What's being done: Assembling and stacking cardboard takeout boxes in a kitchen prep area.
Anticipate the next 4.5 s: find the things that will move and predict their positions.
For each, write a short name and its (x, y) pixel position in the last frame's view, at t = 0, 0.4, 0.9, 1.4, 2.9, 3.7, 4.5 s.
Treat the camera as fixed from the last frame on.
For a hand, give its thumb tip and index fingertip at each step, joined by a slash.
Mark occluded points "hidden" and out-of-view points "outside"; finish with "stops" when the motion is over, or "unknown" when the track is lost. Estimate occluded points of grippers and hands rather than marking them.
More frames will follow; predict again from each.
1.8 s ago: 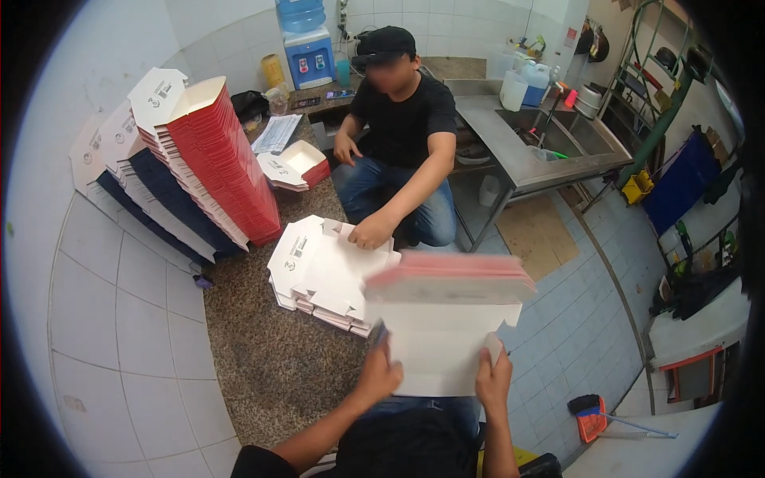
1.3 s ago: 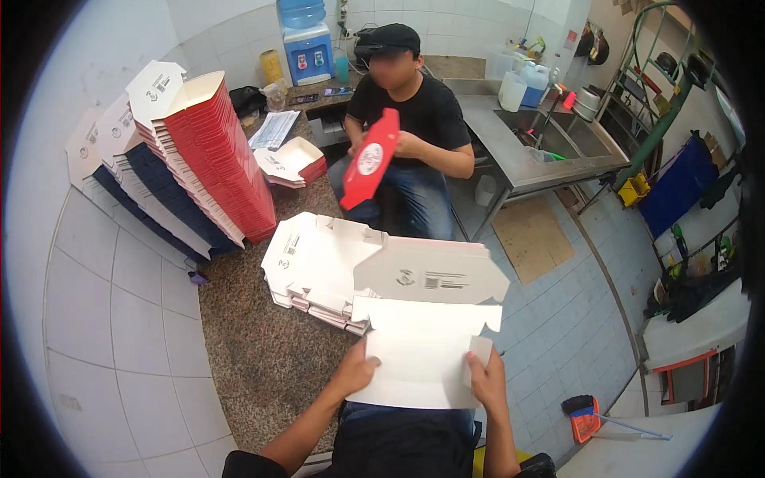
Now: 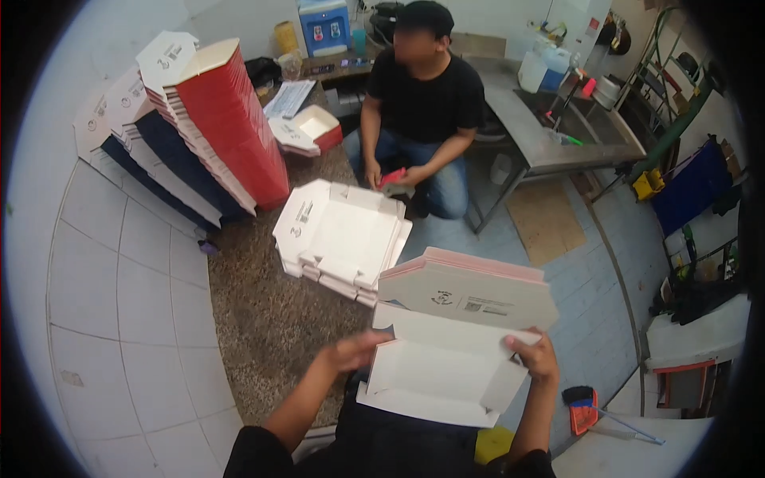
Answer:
bundle of flat red-and-white box blanks: (457, 335) (454, 329) (452, 337) (363, 316) (437, 314) (444, 338) (419, 332)
left hand: (385, 342)/(405, 330) (418, 312)/(426, 297) (410, 314)/(415, 303) (377, 292)/(384, 277) (412, 327)/(427, 308) (388, 328)/(412, 297) (371, 317)/(396, 294)
right hand: (505, 342)/(505, 330) (504, 330)/(503, 321) (496, 347)/(493, 339) (390, 349)/(397, 349) (476, 306)/(481, 288) (495, 364)/(485, 344) (503, 373)/(480, 365)

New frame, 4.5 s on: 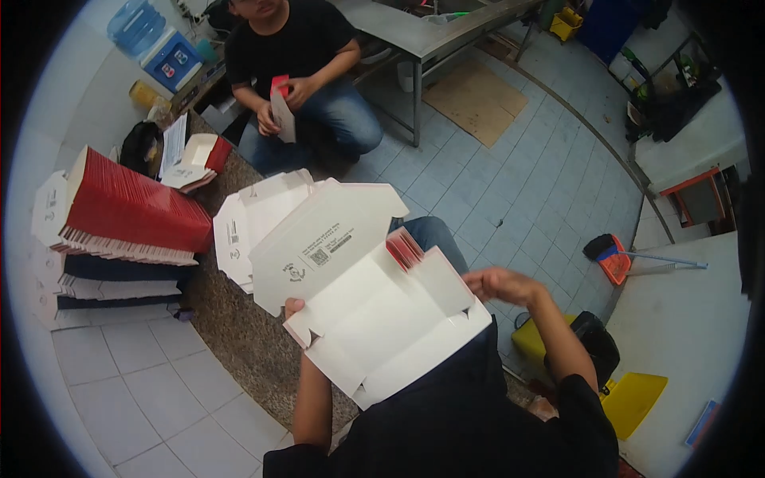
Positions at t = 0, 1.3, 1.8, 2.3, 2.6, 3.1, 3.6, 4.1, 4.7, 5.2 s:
bundle of flat red-and-white box blanks: (365, 290) (383, 251) (379, 265) (386, 248) (381, 239) (390, 253) (389, 251) (377, 247) (338, 253) (346, 238)
left hand: (306, 305)/(323, 266) (339, 304)/(345, 298) (341, 331)/(343, 318) (346, 300)/(329, 293) (368, 281)/(339, 286) (329, 297)/(353, 291) (341, 289)/(362, 289) (355, 280)/(373, 279) (390, 308)/(388, 306) (385, 307)/(387, 306)
right hand: (478, 287)/(454, 287) (429, 297)/(426, 289) (418, 316)/(417, 314) (388, 324)/(391, 329) (389, 316)/(390, 320) (419, 308)/(419, 314) (427, 296)/(427, 302) (429, 279)/(426, 279) (399, 260)/(395, 246) (377, 260)/(393, 252)

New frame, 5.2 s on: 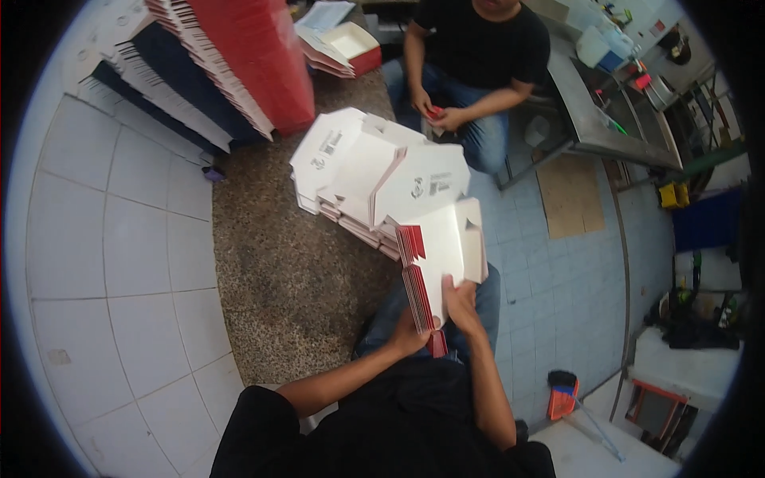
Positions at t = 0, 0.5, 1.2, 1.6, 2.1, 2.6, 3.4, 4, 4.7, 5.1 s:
bundle of flat red-and-white box blanks: (430, 233) (426, 247) (432, 240) (424, 217) (377, 161) stops
red cardboard takeout box: hidden hidden hidden hidden hidden (386, 167) (375, 184) (429, 237) (443, 238) (487, 312)
left hand: (434, 321)/(433, 320) (425, 311)/(421, 307) (423, 308)/(420, 296) (403, 295)/(400, 282) (385, 261)/(388, 255) (380, 255)/(385, 251) (406, 222)/(406, 208) (449, 252)/(451, 241) (475, 289)/(487, 280) (455, 311)/(461, 299)
right hand: (449, 275)/(458, 276) (472, 297)/(468, 293) (475, 297)/(476, 288) (491, 280)/(488, 271) (465, 212)/(475, 201) (430, 158)/(441, 136) (409, 287)/(409, 247) (463, 304)/(476, 276) (479, 302)/(496, 281) (512, 295)/(516, 281)

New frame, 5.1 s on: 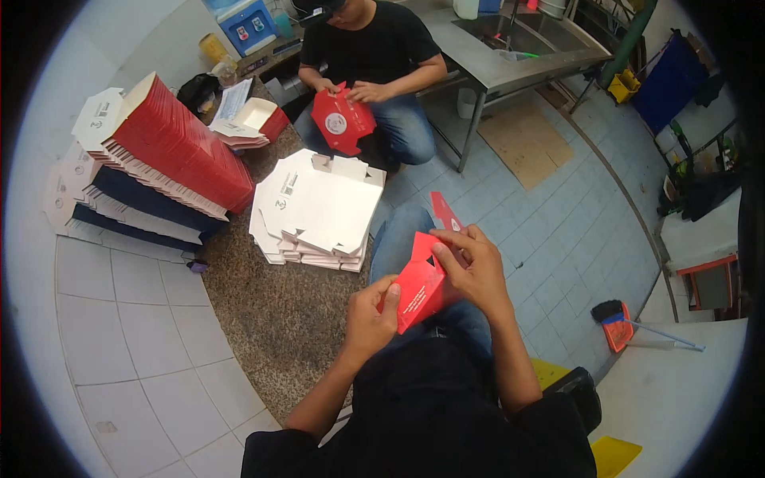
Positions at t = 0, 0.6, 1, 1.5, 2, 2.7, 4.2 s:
red cardboard takeout box: (428, 275) (415, 292) (442, 251) (448, 291) (439, 329) (442, 338) (401, 278)
left hand: (397, 285)/(402, 275) (411, 275)/(387, 228) (371, 290)/(372, 247) (427, 334)/(421, 323) (439, 325)/(451, 317) (445, 327)/(449, 331) (393, 283)/(410, 285)
right hand: (441, 249)/(441, 236) (424, 314)/(429, 276) (506, 271)/(495, 241) (459, 288)/(450, 252) (463, 314)/(457, 290) (468, 320)/(453, 303) (439, 276)/(456, 270)

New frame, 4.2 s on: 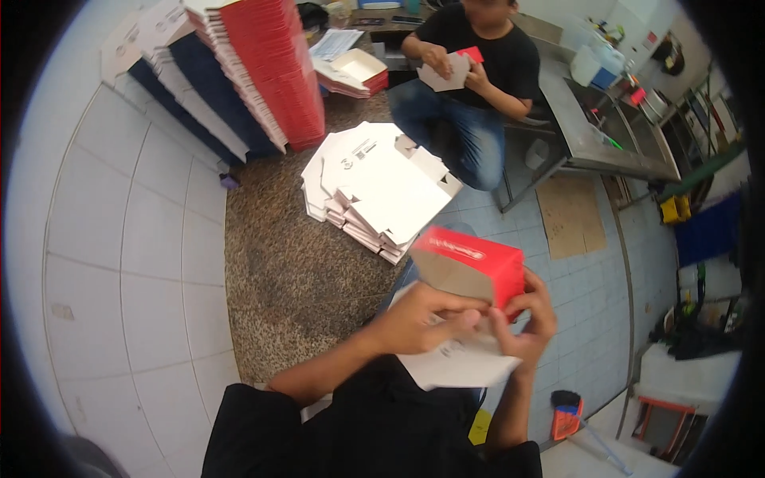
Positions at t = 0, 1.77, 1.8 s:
red cardboard takeout box: (466, 299) (304, 259) (303, 263)
left hand: (466, 302)/(473, 308) (284, 299)/(292, 281) (285, 295)/(290, 284)
right hand: (496, 311)/(513, 313) (348, 253)/(352, 241) (342, 258)/(346, 246)

